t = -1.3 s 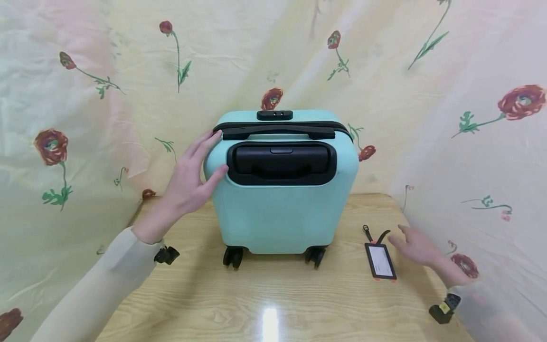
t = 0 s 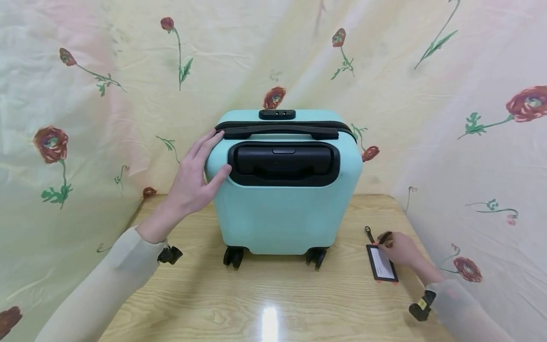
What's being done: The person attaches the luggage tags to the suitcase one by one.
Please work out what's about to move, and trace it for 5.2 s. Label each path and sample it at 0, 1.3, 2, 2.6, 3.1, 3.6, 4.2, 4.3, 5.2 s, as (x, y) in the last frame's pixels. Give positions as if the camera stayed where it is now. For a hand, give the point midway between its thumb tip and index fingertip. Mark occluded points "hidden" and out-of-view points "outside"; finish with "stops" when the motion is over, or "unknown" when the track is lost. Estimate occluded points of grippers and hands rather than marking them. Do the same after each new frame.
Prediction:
orange and black luggage tag: (382, 263) (383, 254) (388, 231) (390, 218) (391, 209) (386, 196) (367, 191) (362, 192) (341, 185)
right hand: (389, 245) (389, 237) (398, 212) (403, 197) (412, 187) (411, 173) (389, 166) (385, 165) (372, 177)

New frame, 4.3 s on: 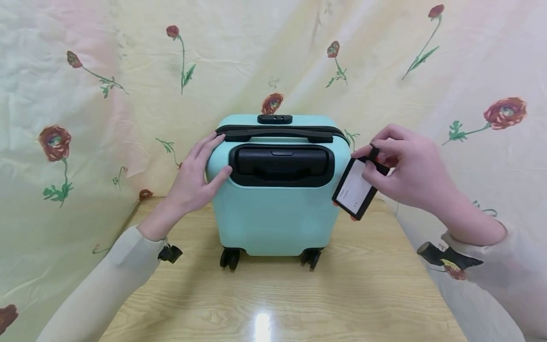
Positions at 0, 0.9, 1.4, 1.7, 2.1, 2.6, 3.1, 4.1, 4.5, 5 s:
orange and black luggage tag: (356, 187) (337, 181) (339, 168) (340, 157) (345, 166) (342, 169) (341, 169) (323, 178) (316, 174) (307, 170)
right hand: (376, 165) (365, 175) (370, 164) (376, 158) (370, 155) (359, 151) (344, 153) (321, 158) (317, 154) (311, 149)

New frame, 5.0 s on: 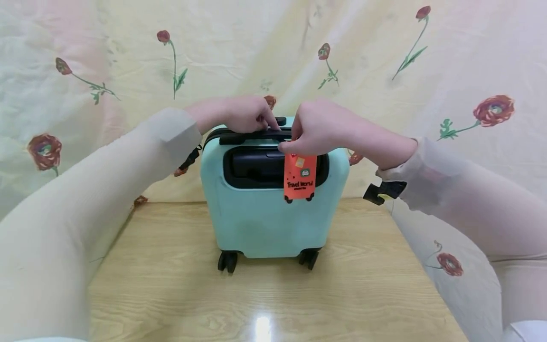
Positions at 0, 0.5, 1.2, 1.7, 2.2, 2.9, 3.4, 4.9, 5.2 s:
orange and black luggage tag: (300, 172) (296, 178) (293, 182) (281, 182) (274, 171) stops
left hand: (281, 128) (280, 136) (271, 138) (279, 129) (282, 120) (282, 128) (284, 127) stops
right hand: (304, 151) (297, 154) (293, 159) (292, 155) (289, 130) (286, 124) (285, 125) (286, 118) (283, 119)

